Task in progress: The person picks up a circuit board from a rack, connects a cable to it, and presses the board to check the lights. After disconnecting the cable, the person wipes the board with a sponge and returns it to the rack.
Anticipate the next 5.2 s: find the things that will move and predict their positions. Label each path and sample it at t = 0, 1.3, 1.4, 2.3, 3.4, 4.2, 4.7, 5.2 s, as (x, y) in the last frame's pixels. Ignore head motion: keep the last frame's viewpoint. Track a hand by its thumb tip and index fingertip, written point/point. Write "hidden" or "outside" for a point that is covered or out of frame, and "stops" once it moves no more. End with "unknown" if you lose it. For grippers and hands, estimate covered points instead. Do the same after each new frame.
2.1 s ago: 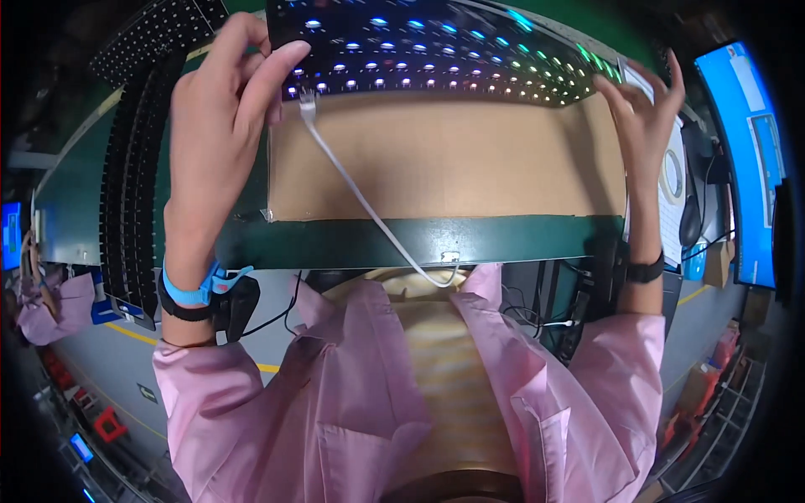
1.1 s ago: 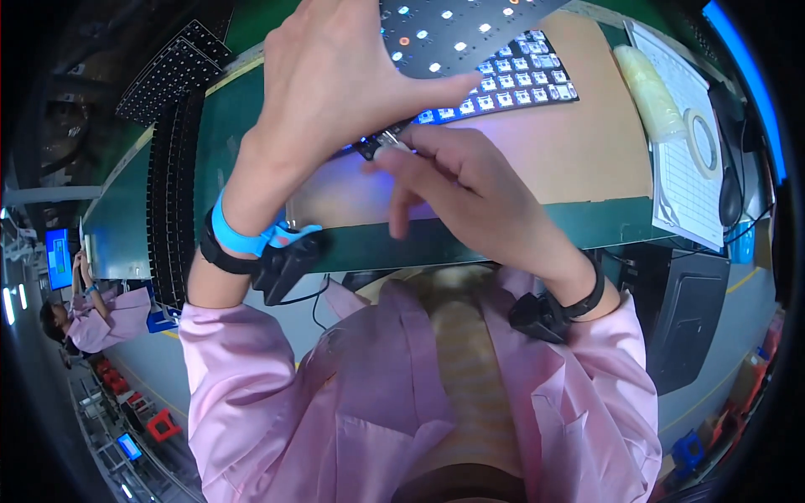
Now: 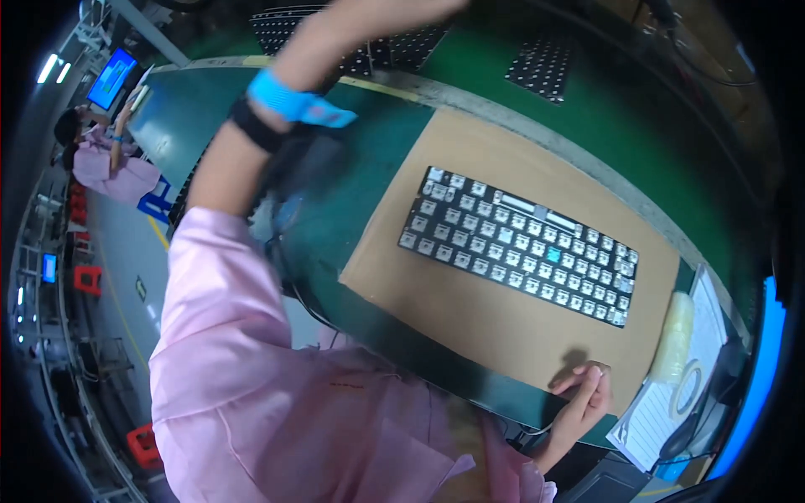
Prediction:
black keyboard circuit board with LEDs: hidden (307, 83) (233, 74) (459, 64) outside outside (520, 55) (578, 87)
white USB cable: (535, 430) (511, 499) outside (578, 454) (521, 387) (517, 423) (571, 341) (595, 337)
right hand: (597, 366)/(575, 371) (612, 424)/(576, 407) (639, 436)/(595, 407) (721, 297)/(722, 305) (592, 227)/(551, 191) (608, 268)/(561, 210) (659, 210)/(628, 215) (662, 203)/(631, 214)

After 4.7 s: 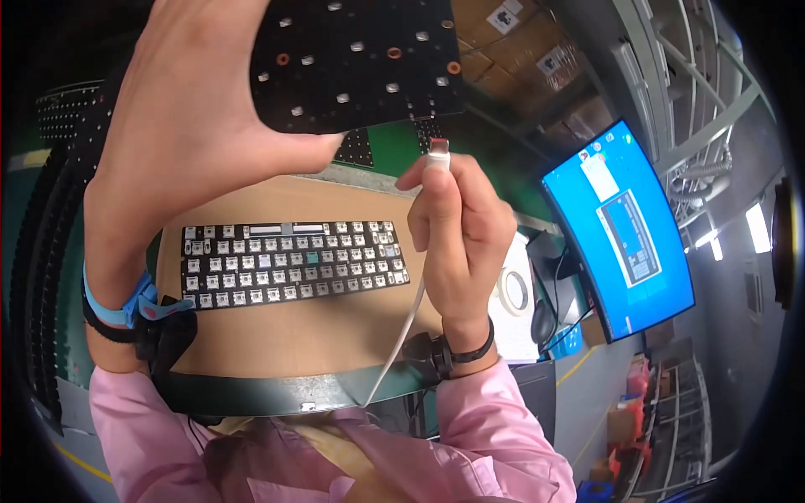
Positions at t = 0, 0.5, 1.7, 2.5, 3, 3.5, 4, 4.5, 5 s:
black keyboard circuit board with LEDs: (270, 69) (374, 102) (464, 146) (267, 161) (268, 177) (301, 131) (369, 97) (349, 128) (349, 128)
white USB cable: (413, 308) (429, 293) (434, 296) (408, 319) (411, 316) (428, 332) (536, 289) (525, 296) (477, 371)
left hand: (310, 126)/outside (324, 126)/outside (413, 75)/outside unknown
right hand: (432, 162)/(401, 182) (431, 156)/(402, 180) (446, 145)/(432, 159) (405, 151)/(390, 171) (409, 144)/(391, 168) (439, 144)/(419, 167) (567, 142)/(539, 158) (516, 163)/(499, 184) (463, 208)/(446, 199)

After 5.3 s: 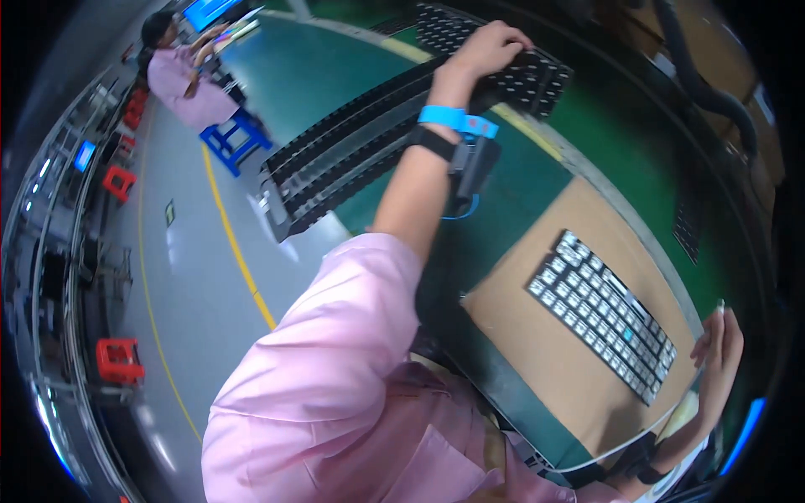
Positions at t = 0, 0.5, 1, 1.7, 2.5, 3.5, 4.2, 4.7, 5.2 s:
black keyboard circuit board with LEDs: (497, 60) (493, 55) (487, 54) (496, 45) outside (669, 150) (652, 223) (655, 212) (652, 193)
white USB cable: (635, 440) (660, 421) (658, 412) (664, 411) (657, 417) (642, 435) (627, 446) (627, 443) (630, 439)
left hand: (520, 47)/(528, 46) (507, 40)/(517, 42) (502, 37)/(513, 30) outside outside outside (678, 330)/(757, 247) (691, 306)/(761, 192) (698, 280)/(754, 148)
right hand: (712, 317)/(706, 312) (705, 306)/(698, 310) (712, 304)/(709, 299) (713, 308)/(705, 313) (743, 303)/(730, 300) (736, 325)/(736, 299) (735, 338)/(724, 355) (746, 339)/(738, 329) (732, 336)/(721, 317)

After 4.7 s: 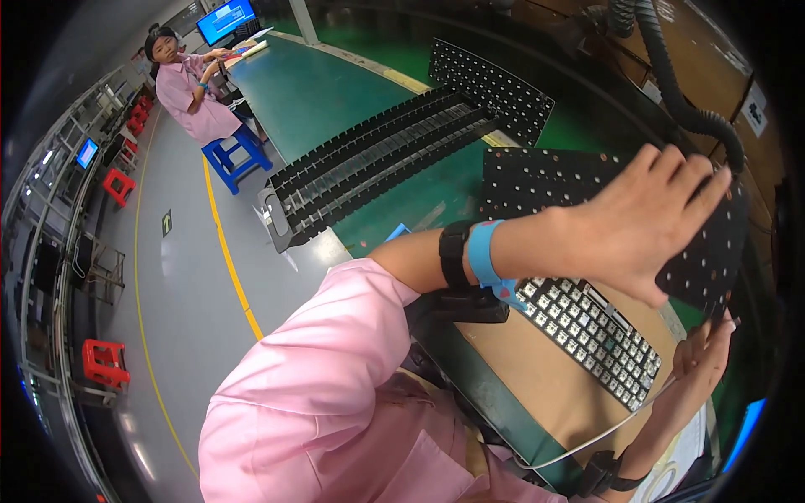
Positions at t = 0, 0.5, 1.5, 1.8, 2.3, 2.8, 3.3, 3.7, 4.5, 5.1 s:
black keyboard circuit board with LEDs: (623, 216) (621, 200) (618, 210) (618, 205) (672, 201) (694, 217) (695, 216) (693, 224) (689, 225) (637, 142)
white USB cable: (613, 429) (618, 425) (622, 413) (620, 410) (659, 361) (657, 366) (656, 366) (657, 369) (668, 368) (592, 315)
left hand: (660, 291)/(713, 176) (664, 267)/(702, 139) (659, 281)/(708, 163) (658, 282)/(709, 169) (671, 254)/(716, 164) (689, 274)/(720, 166) (677, 253)/(734, 192) (674, 254)/(733, 203) (676, 272)/(725, 174) (636, 216)/(603, 73)
right hand: (723, 318)/(714, 310) (708, 318)/(695, 303) (688, 320)/(672, 328) (685, 317)/(671, 327) (687, 299)/(683, 292) (693, 299)/(688, 291) (694, 298)/(687, 293) (695, 299)/(687, 299) (705, 297)/(690, 295) (712, 297)/(698, 288)

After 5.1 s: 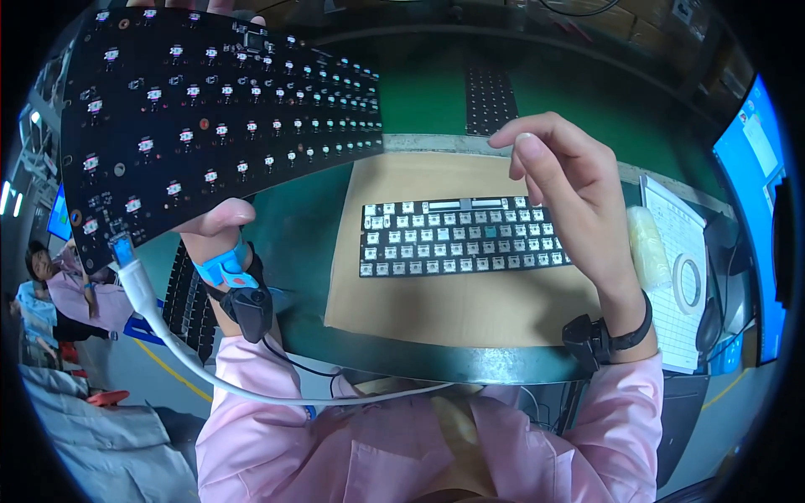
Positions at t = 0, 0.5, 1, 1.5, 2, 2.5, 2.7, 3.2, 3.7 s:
black keyboard circuit board with LEDs: (233, 119) (280, 109) (422, 86) (439, 81) (449, 113) (457, 112) (451, 104) (443, 110) (406, 140)
left hand: (276, 189)/(176, 104) (281, 213)/(202, 143) (348, 177)/(293, 84) (369, 174)/(331, 74) (476, 163)/(446, 16) (359, 64)/outside (258, 36)/outside (436, 128)/(399, 12) (451, 178)/(461, 53)
right hand: (522, 140)/(497, 145) (521, 124)/(522, 95) (678, 74)/(617, 53) (695, 77)/(637, 44) (516, 203)/(505, 103) (599, 92)/(576, 80) (605, 80)/(587, 69) (581, 92)/(559, 81) (531, 112)/(499, 109)

